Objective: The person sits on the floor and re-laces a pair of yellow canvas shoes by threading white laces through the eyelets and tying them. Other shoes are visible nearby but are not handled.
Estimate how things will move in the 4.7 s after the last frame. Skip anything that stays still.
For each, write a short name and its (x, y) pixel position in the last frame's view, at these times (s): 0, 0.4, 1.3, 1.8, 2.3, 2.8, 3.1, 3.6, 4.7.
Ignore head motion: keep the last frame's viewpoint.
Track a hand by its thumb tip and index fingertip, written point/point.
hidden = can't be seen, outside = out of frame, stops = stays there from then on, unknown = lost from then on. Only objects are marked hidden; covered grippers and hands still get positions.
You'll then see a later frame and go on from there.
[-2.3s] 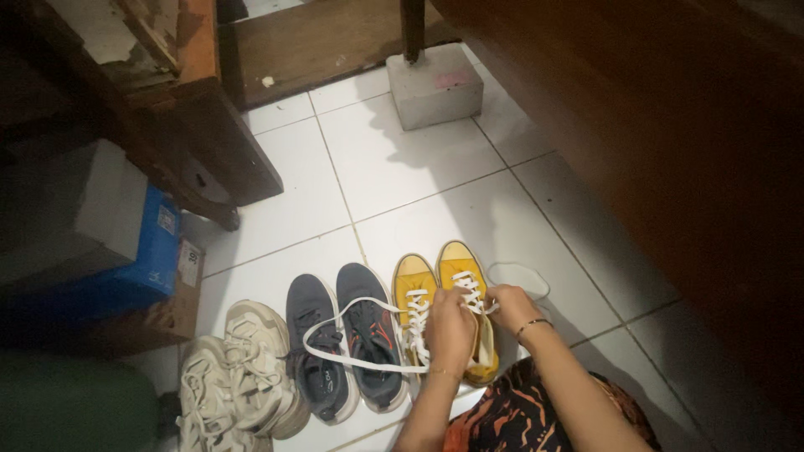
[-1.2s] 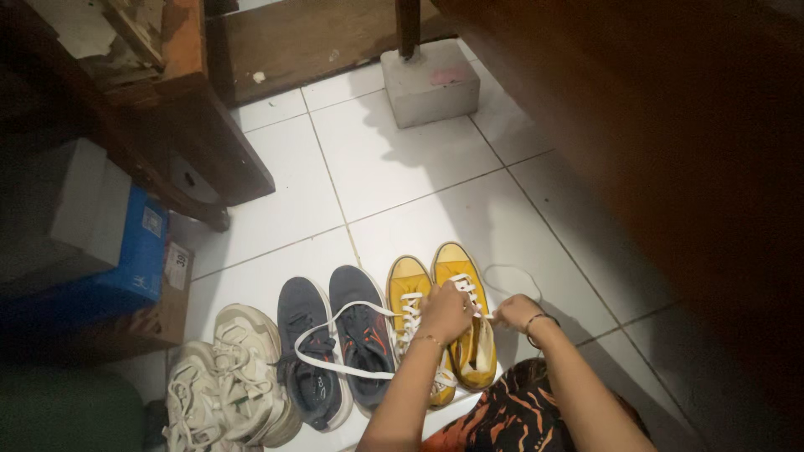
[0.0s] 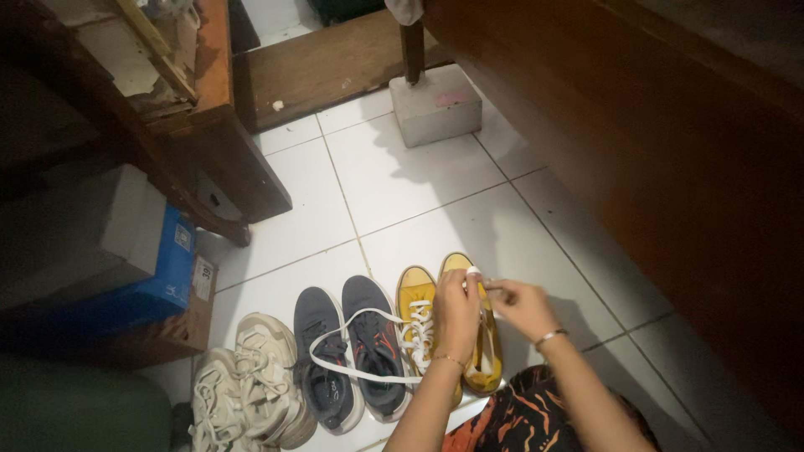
white shoelace: (477, 284) (471, 289) (473, 287) (479, 287) (467, 280) (472, 287) (469, 298) stops
left hand: (471, 275)/(472, 283) (440, 255)/(456, 260) (407, 250)/(425, 246) (484, 291)/(479, 283) (434, 277)/(436, 291) (452, 283)/(452, 298) (451, 289)/(453, 295) (461, 297)/(461, 307) (449, 316)/(462, 327)
right hand: (493, 294)/(494, 290) (503, 305)/(510, 308) (511, 279)/(507, 278) (493, 287)/(489, 281) (546, 276)/(546, 269) (511, 276)/(502, 270) (509, 283)/(504, 257) (475, 298)/(473, 297) (467, 323)/(472, 324)

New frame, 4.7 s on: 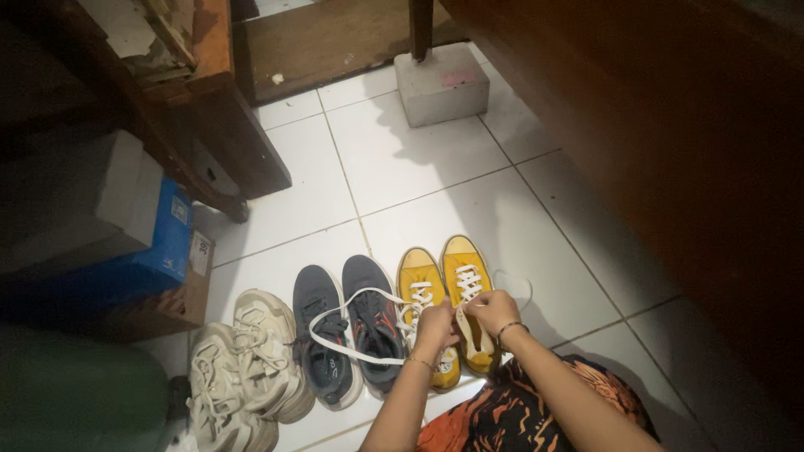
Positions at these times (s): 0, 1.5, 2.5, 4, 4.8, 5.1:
white shoelace: (469, 289) (461, 300) (453, 310) (448, 292) (452, 277) (449, 277)
left hand: (450, 300)/(463, 312) (435, 292)/(438, 288) (326, 295)/(322, 296) (437, 289)/(441, 276) (457, 286)/(462, 281) (457, 279)/(457, 279)
right hand: (469, 307)/(473, 309) (472, 303)/(468, 307) (474, 296)/(474, 291) (451, 302)/(451, 297) (462, 282)/(466, 280) (459, 283)/(463, 280)

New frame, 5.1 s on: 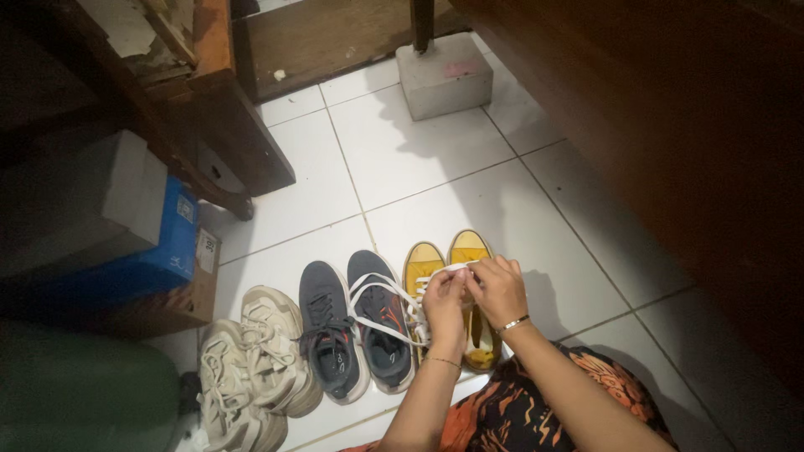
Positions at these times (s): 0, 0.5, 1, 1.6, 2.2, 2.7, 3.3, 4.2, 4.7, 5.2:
white shoelace: (455, 269) (449, 268) (437, 260) (420, 286) (417, 286) (451, 301) (467, 284) (471, 287) (474, 287) (483, 291)
left hand: (463, 271)/(463, 270) (417, 254)/(422, 247) (340, 233)/(346, 224) (219, 267)/(223, 254) (170, 284)/(172, 269) (383, 236)/(385, 221) (478, 309)/(479, 302) (481, 312)/(481, 313) stops
right hand: (465, 275)/(469, 272) (460, 274)/(464, 277) (481, 273)/(484, 276) (513, 300)/(521, 297) (504, 283)/(511, 288) (487, 301)/(492, 298) (500, 313)/(506, 290) (502, 316)/(508, 294) (501, 310)/(506, 298) (544, 297)/(541, 285)

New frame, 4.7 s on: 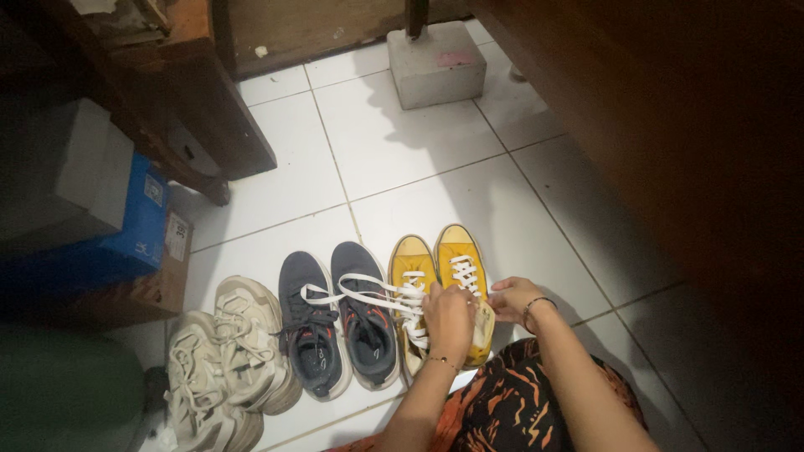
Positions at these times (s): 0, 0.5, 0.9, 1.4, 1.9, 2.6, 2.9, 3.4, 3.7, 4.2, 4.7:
white shoelace: (464, 279) (470, 283) (466, 278) (469, 282) (476, 293) (469, 283) stops
left hand: (473, 305)/(473, 302) (473, 307)/(473, 301) (476, 305)/(473, 302) (473, 305)/(473, 301) (471, 304)/(471, 300) (471, 305)/(472, 299) (469, 312)/(459, 273) (453, 316)/(445, 312) (468, 316)/(448, 293) (461, 325)/(456, 334) (458, 306)/(459, 314)
right hand: (489, 302)/(494, 289) (531, 290)/(528, 278) (488, 305)/(492, 305) (498, 303)/(498, 297) (557, 261)/(558, 244) (497, 311)/(491, 292) (514, 291)/(514, 284) (503, 298)/(505, 294) (493, 309)/(493, 299) (489, 298)/(498, 326) (490, 293)/(489, 296)

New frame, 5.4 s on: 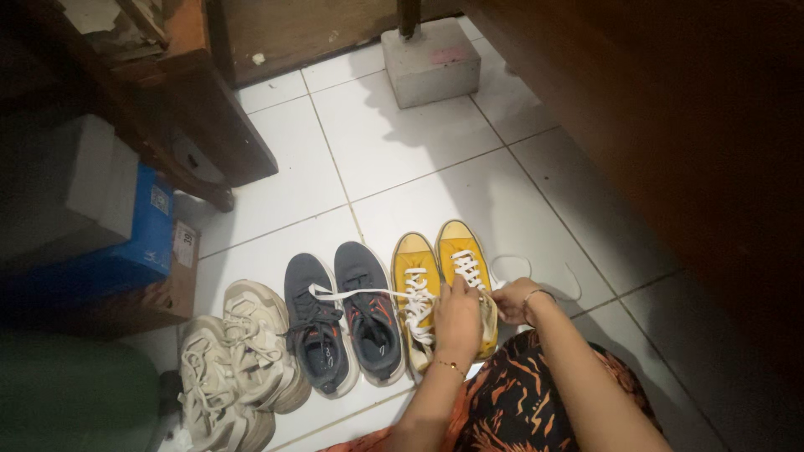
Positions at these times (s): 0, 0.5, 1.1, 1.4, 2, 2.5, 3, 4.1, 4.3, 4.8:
white shoelace: (470, 275) (475, 277) (467, 261) (467, 265) (451, 267) (459, 250) (480, 215) (473, 274) stops
left hand: (473, 303)/(474, 297) (478, 301)/(479, 299) (468, 265)/(476, 259) (445, 245)/(457, 239) (347, 224)/(358, 213) (425, 234)/(435, 228) (407, 220)/(417, 214) (476, 298)/(469, 297) (467, 303)/(460, 299) (457, 287)/(464, 295)
right hand: (483, 293)/(488, 301) (494, 275)/(493, 279) (476, 271)/(473, 267) (482, 268)/(478, 266) (494, 263)/(499, 241) (477, 260)/(473, 261) (549, 221)/(545, 208) (494, 273)/(494, 273) (480, 288)/(485, 285) (469, 292)/(476, 289)

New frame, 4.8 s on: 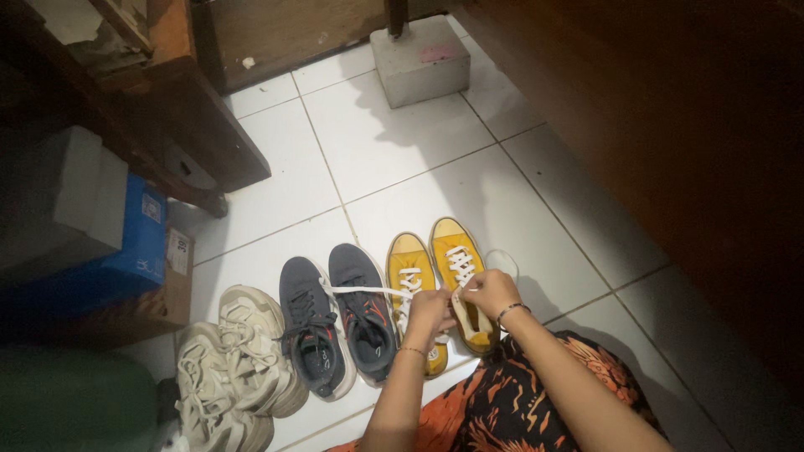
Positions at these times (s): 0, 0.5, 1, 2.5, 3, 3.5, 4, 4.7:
white shoelace: (461, 275) (446, 288) (420, 292) (450, 289) (439, 289) (427, 293) (403, 290) (400, 292)
left hand: (449, 290)/(457, 298) (394, 261)/(395, 267) (261, 253)/(245, 249) (447, 301)/(445, 305) (358, 245)/(368, 239) (202, 255)/(220, 232) (146, 275)/(152, 253) (458, 287)/(467, 276)
right hand: (462, 294)/(469, 290) (462, 292)/(464, 293) (459, 293)/(461, 292) (474, 305)/(485, 299) (474, 305)/(484, 304) (473, 299)/(482, 296) (479, 299)/(484, 300) (482, 301)/(482, 300)

